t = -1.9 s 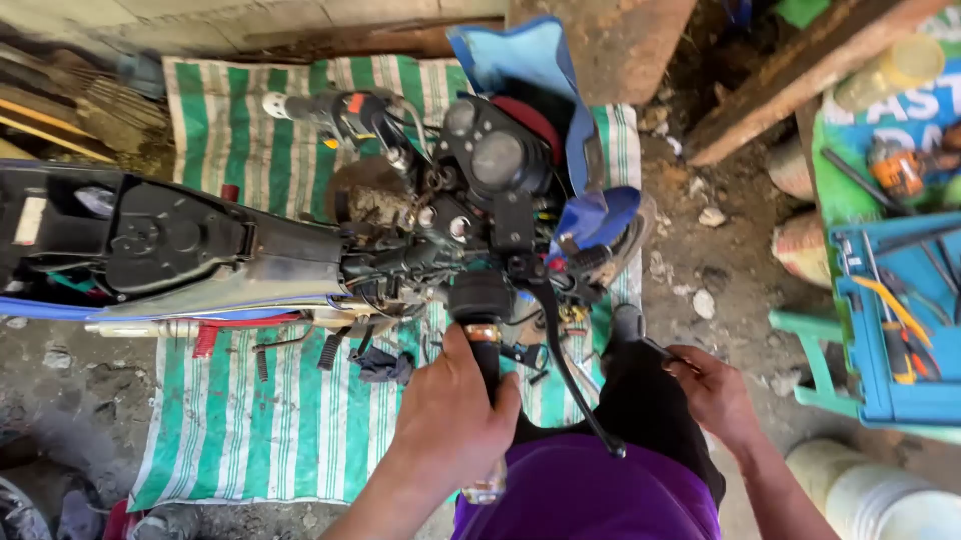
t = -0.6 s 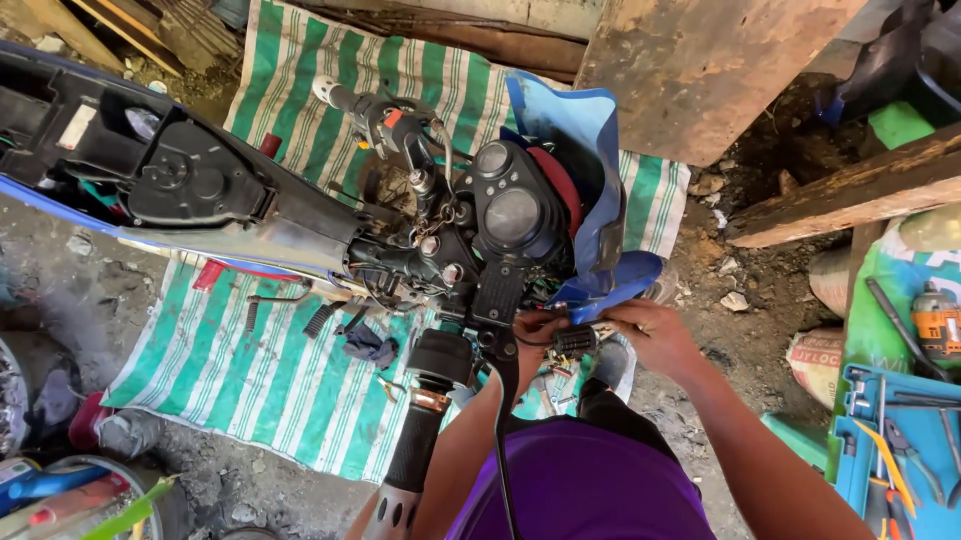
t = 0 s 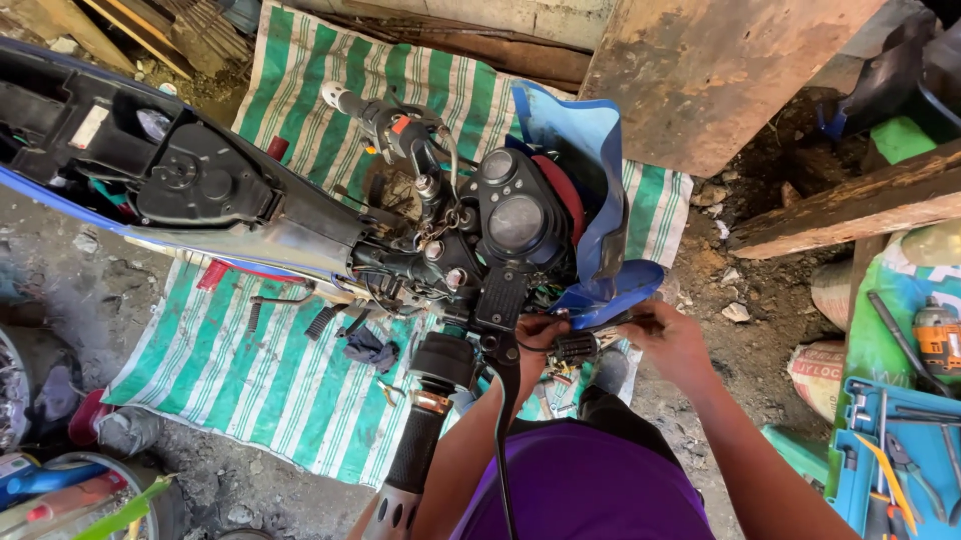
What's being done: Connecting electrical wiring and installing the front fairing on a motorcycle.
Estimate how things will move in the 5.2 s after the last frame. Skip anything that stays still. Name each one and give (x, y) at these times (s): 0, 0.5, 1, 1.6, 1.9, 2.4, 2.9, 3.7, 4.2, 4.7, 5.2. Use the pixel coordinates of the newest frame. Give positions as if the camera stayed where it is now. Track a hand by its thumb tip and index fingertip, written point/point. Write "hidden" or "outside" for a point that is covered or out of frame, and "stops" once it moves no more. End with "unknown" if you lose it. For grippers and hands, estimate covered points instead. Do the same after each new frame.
small metal wrench: (613, 326) (618, 314) hidden hidden hidden (599, 301) (614, 317) (607, 332) stops
left hand: (572, 318)/(568, 321) (569, 319)/(566, 317) (557, 315)/(555, 319) (548, 317)/(554, 317) (549, 314)/(557, 311) (562, 318)/(563, 319) (571, 322)/(572, 316) (574, 325)/(573, 320) (577, 323)/(567, 323) (561, 319)/(566, 328) (563, 324)/(570, 321)
right hand: (622, 333)/(632, 314) (639, 294)/(641, 290) (528, 328)/(524, 324) (542, 325)/(539, 319) (530, 329)/(528, 323) (604, 292)/(601, 287) (629, 308)/(626, 304) (625, 320)/(622, 319) (620, 329)/(619, 331) (614, 325)/(610, 328) (612, 320)/(614, 329)

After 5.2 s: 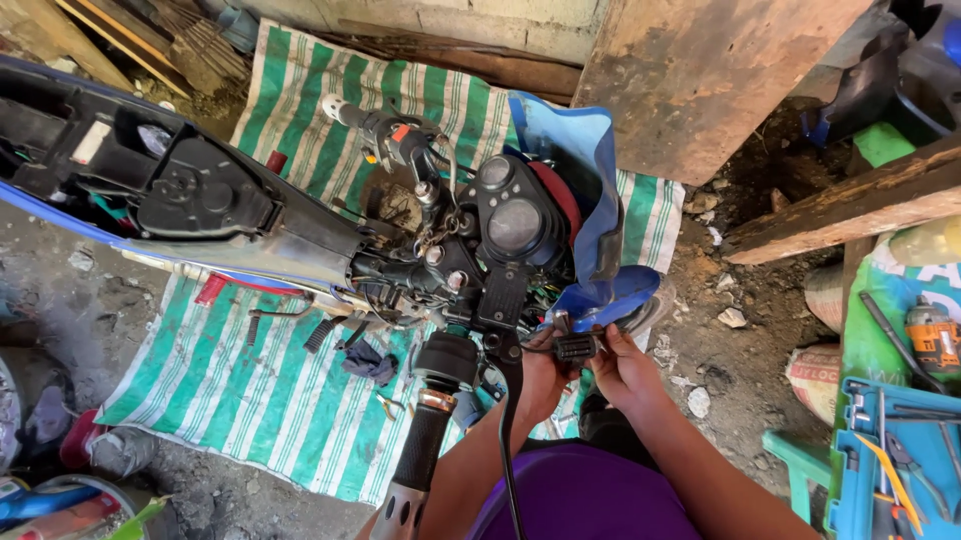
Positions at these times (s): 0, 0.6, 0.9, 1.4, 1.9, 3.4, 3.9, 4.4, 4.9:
small metal wrench: (599, 336) (577, 324) (563, 317) (607, 329) (602, 335) hidden hidden (608, 305) (609, 318)
right hand: (610, 324)/(612, 332) (545, 320)/(556, 317) (568, 321)/(579, 323) (627, 317)/(624, 317) (613, 327)/(611, 329) (545, 326)/(541, 324) (532, 325)/(527, 327) (626, 296)/(624, 291) (625, 311)/(623, 310)

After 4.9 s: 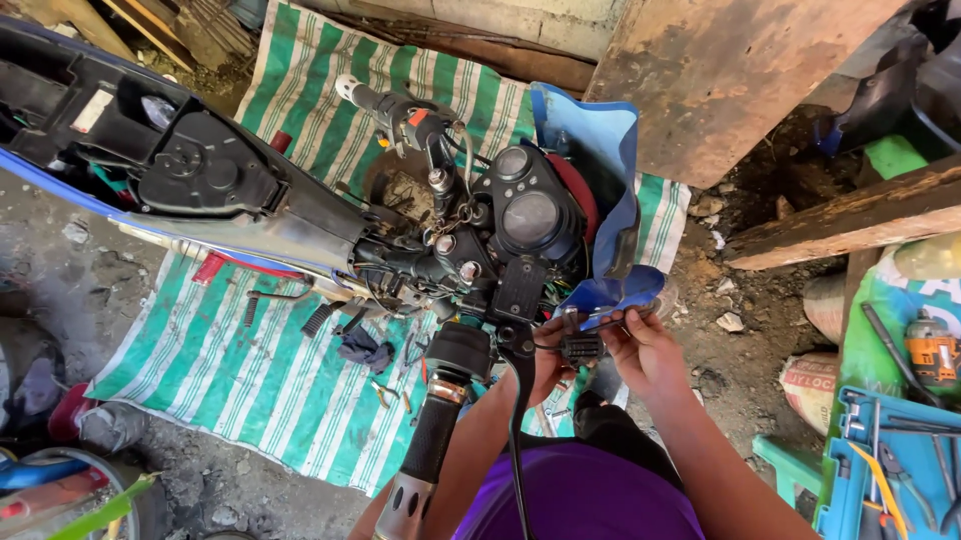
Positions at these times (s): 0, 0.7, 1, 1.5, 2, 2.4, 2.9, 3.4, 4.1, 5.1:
small metal wrench: (616, 318) (605, 327) (602, 332) (613, 324) (569, 318) (576, 317) (586, 315) (595, 313) (627, 319) (606, 330)
right hand: (632, 312)/(630, 311) (620, 326)/(615, 327) (614, 332)/(611, 333) (619, 319)/(624, 318) (565, 328)/(573, 323) (542, 322)/(544, 332) (551, 333)/(557, 339) (592, 320)/(602, 322) (624, 320)/(626, 316) (611, 332)/(611, 331)

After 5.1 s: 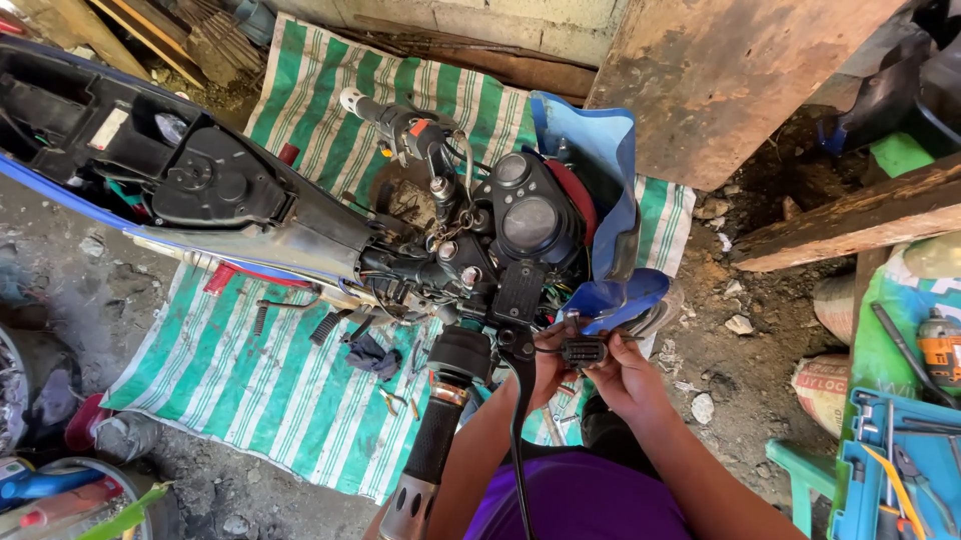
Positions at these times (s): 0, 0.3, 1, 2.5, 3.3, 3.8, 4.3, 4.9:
small metal wrench: (610, 334) (608, 337) hidden (617, 326) (620, 324) (616, 330) (620, 309) (634, 321)
right hand: (614, 337)/(614, 336) (616, 337)/(616, 335) (556, 328)/(569, 329) (623, 325)/(622, 322) (628, 322)/(627, 319) (624, 328)/(623, 324) (603, 316)/(609, 309) (552, 340)/(548, 340)

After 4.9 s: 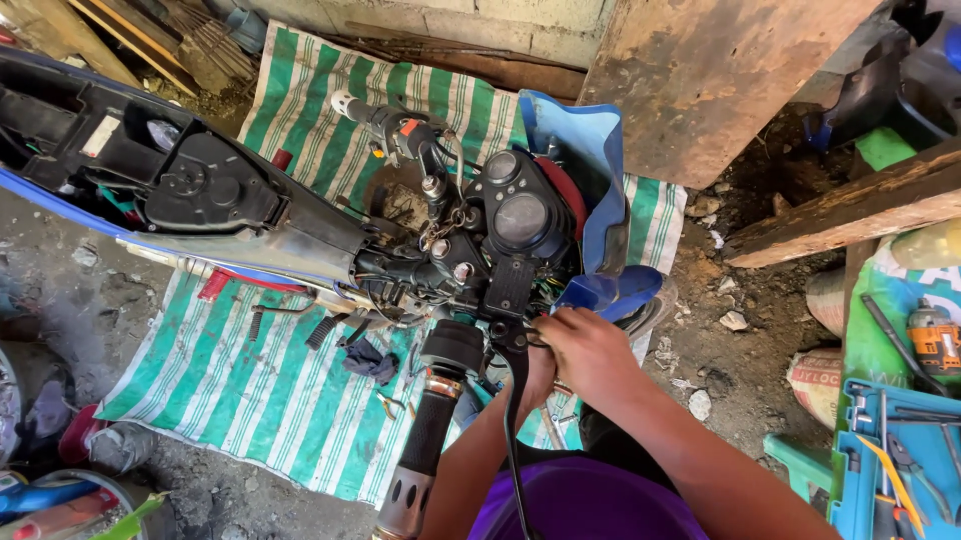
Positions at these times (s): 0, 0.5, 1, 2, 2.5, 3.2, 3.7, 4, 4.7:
small metal wrench: (624, 313) (636, 322) (603, 329) (615, 322) (586, 315) (612, 302) (631, 293) (643, 287) (606, 317)
left hand: (564, 324)/(573, 328) (569, 321)/(574, 317) (567, 320)/(573, 318) (566, 317)/(575, 318) (558, 322)/(566, 326) (579, 361)/(573, 332) (562, 331)/(570, 323) (564, 324)/(576, 319) (563, 319)/(570, 319)
right hand: (544, 334)/(539, 334) (646, 316)/(649, 315) (611, 323)/(609, 320) (618, 315)/(619, 316) (576, 313)/(583, 310) (534, 329)/(529, 325) (543, 329)/(549, 329) (628, 294)/(631, 284) (599, 317)/(602, 313)

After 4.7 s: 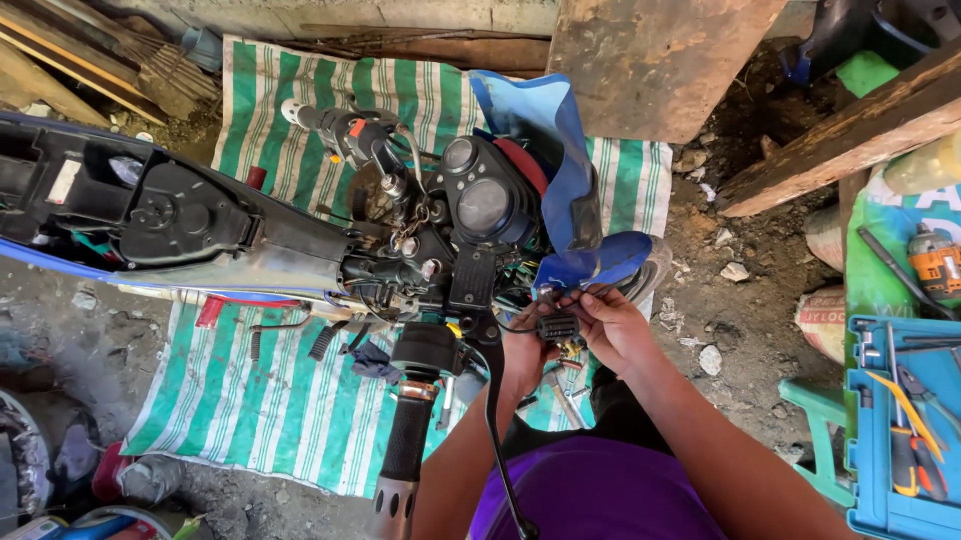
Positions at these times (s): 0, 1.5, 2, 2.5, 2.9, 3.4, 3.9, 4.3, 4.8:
small metal wrench: (590, 294) (570, 290) (584, 289) (596, 289) (606, 288) stops
right hand: (583, 295)/(585, 291) (559, 296)/(567, 289) (521, 310)/(531, 315) (528, 315)/(536, 310) (590, 298)/(592, 289) (593, 295)/(595, 290) (587, 295)/(589, 293) (584, 298)/(589, 294) (523, 315)/(524, 306)

